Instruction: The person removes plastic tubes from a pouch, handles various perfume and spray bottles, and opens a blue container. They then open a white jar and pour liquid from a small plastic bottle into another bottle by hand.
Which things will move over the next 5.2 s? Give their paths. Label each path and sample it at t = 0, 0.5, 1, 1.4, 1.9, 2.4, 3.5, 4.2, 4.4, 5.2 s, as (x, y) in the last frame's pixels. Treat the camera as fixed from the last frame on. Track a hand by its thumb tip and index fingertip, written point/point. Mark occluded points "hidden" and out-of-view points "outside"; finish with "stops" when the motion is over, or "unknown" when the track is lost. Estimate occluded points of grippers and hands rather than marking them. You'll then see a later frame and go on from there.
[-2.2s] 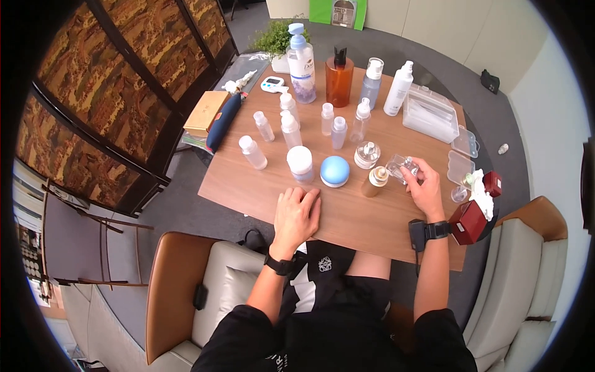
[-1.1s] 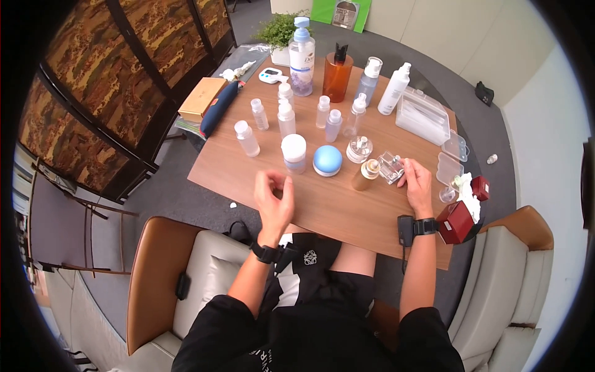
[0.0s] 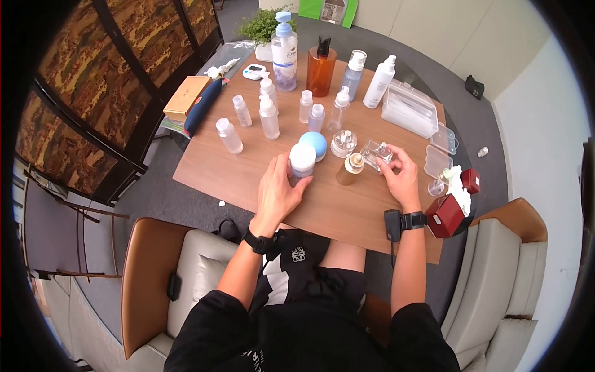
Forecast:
square glass perfume bottle: (376, 154) (370, 156) (371, 154) (371, 153) (371, 151) (371, 152) (372, 153) (369, 150) (368, 150) (362, 151)
white-lidded jar with blue label: (302, 160) (282, 145) (289, 139) stops
wide frosted plastic bottle: (230, 136) (230, 136) (230, 136) (230, 136) (230, 136) (230, 136) (250, 152) (272, 153) stops
left hand: (309, 179)/(291, 168) (291, 162)/(273, 153) (294, 162)/(279, 137) (291, 165)/(279, 139) (289, 167)/(278, 142) (292, 169)/(280, 141) (260, 165)/(245, 152) (278, 168)/(264, 150) stops
right hand: (378, 160)/(384, 145) (375, 165)/(381, 146) (376, 163)/(378, 144) (377, 161)/(380, 142) (377, 160)/(381, 142) (378, 162)/(382, 143) (377, 162)/(381, 145) (376, 162)/(379, 146) (376, 163)/(379, 148) (392, 156)/(391, 145)

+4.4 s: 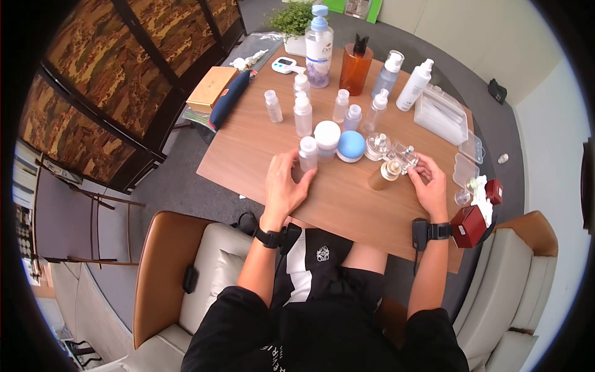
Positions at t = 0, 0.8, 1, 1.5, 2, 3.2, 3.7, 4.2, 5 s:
gold pump bottle: (385, 174) (385, 174) (385, 174) (385, 174) (382, 179) (419, 172) stops
wide frosted plastic bottle: (309, 154) (309, 154) (308, 155) (308, 154) (308, 155) (309, 154) (321, 167) (414, 214) (427, 188)
left hand: (311, 171)/(299, 150) (312, 171)/(300, 153) (313, 172)/(301, 156) (312, 172)/(300, 154) (311, 172)/(300, 155) (311, 172)/(302, 156) (321, 184)/(310, 169) (386, 226)/(391, 200) (356, 208)/(355, 198)
right hand: (409, 169)/(412, 154) (425, 164)/(424, 151) (434, 166)/(436, 153) (420, 180)/(430, 153) (380, 180)/(388, 154) (415, 189)/(432, 161) (413, 214)/(413, 206) (399, 221)/(418, 202) (424, 208)/(434, 193)

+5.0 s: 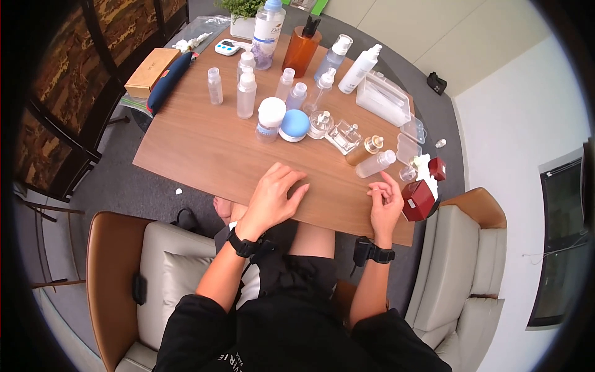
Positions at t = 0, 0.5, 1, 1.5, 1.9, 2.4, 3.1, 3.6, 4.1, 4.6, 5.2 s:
white-lidded jar with blue label: (271, 118) (271, 118) (271, 118) (271, 118) (271, 118) (271, 118) (280, 151) (378, 197) (388, 181) stops
left hand: (304, 187)/(303, 177) (307, 188)/(305, 179) (306, 186)/(305, 176) (304, 186)/(303, 177) (305, 186)/(304, 178) (245, 117)/(236, 107) (283, 171)/(272, 142) (311, 181)/(316, 168) (315, 187)/(318, 176) (316, 188)/(319, 177) (266, 108)/(261, 101)
right hand: (372, 185)/(380, 170) (365, 186)/(367, 179) (363, 189)/(363, 179) (360, 189)/(359, 178) (388, 191)/(379, 200) (370, 189)/(370, 202) (366, 191)/(367, 200) (358, 204)/(374, 194) (367, 192)/(383, 186) (363, 199)/(364, 211) (349, 195)/(354, 207)

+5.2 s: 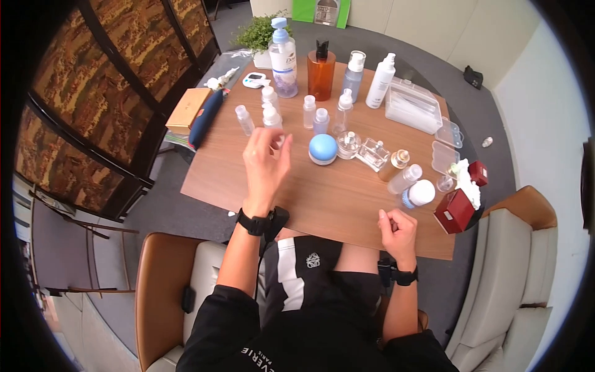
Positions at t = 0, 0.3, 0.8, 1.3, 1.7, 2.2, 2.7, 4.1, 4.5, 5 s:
frosted spray bottle: (272, 118) (273, 124) (284, 152) (387, 207) (397, 218) (426, 215) stops
clear bottle with long white nozzle: (270, 98) (270, 98) (270, 98) (270, 98) (270, 98) (270, 98) (270, 98) (270, 98) (270, 98) (276, 114)
left hand: (288, 138)/(282, 133) (285, 134)/(262, 116) (291, 164)/(277, 146) (355, 215)/(363, 190) (348, 207)/(350, 198) (349, 208)/(350, 200) (349, 209)/(351, 200) (348, 204)/(349, 199) (265, 95)/(264, 83) (273, 101)/(272, 93)
right hand: (380, 212)/(386, 224) (382, 212)/(386, 224) (380, 211)/(385, 223) (371, 218)/(386, 193) (377, 227)/(390, 211) (404, 220)/(416, 213) (408, 229)/(418, 212) (370, 220)/(366, 219) (372, 215)/(369, 214) (374, 219)/(372, 216)

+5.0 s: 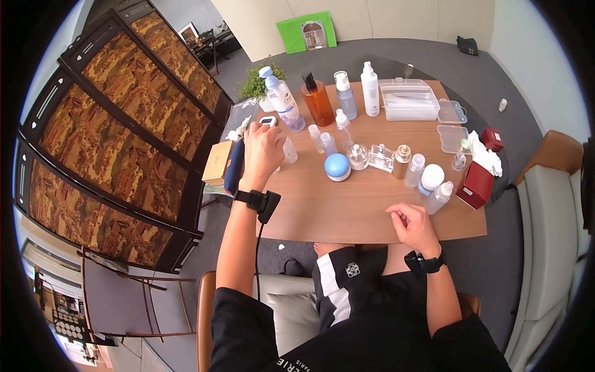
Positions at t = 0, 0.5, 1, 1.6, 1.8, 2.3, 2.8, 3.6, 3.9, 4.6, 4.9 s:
clear bottle with long white nozzle: (288, 149) (312, 175) (319, 175) stops
small clear plastic bottle: (262, 159) (262, 159) (262, 159) (262, 159) (262, 159) (262, 159) (262, 159) (293, 190) (310, 188) stops
left hand: (281, 139)/(279, 132) (301, 159)/(300, 151) (309, 162)/(305, 154) (308, 157)/(306, 152) (312, 157)/(309, 154) (311, 154)/(308, 149) (261, 156)/(253, 140) (302, 197)/(291, 192) (322, 197)/(308, 195) (308, 197)/(302, 191) (292, 180)/(293, 179)

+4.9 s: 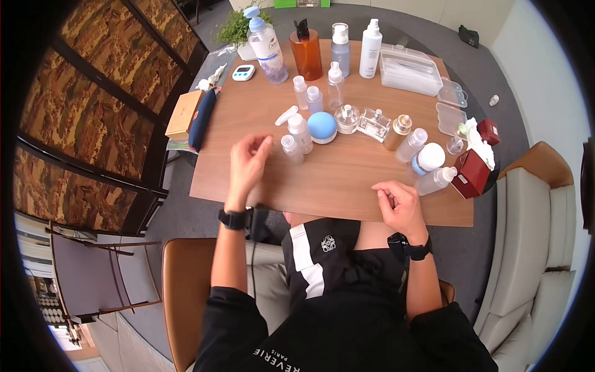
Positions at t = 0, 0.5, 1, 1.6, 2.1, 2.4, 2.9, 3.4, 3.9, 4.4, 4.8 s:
small clear plastic bottle: (301, 92) (300, 90) (254, 128) (276, 165) (284, 164) stops
left hand: (268, 138)/(268, 137) (292, 95)/(306, 72) (253, 132)/(249, 114) (283, 177)/(273, 162) (288, 180)/(280, 167) (284, 179)/(277, 167) (271, 171)/(272, 165) (264, 167)/(264, 162) stops

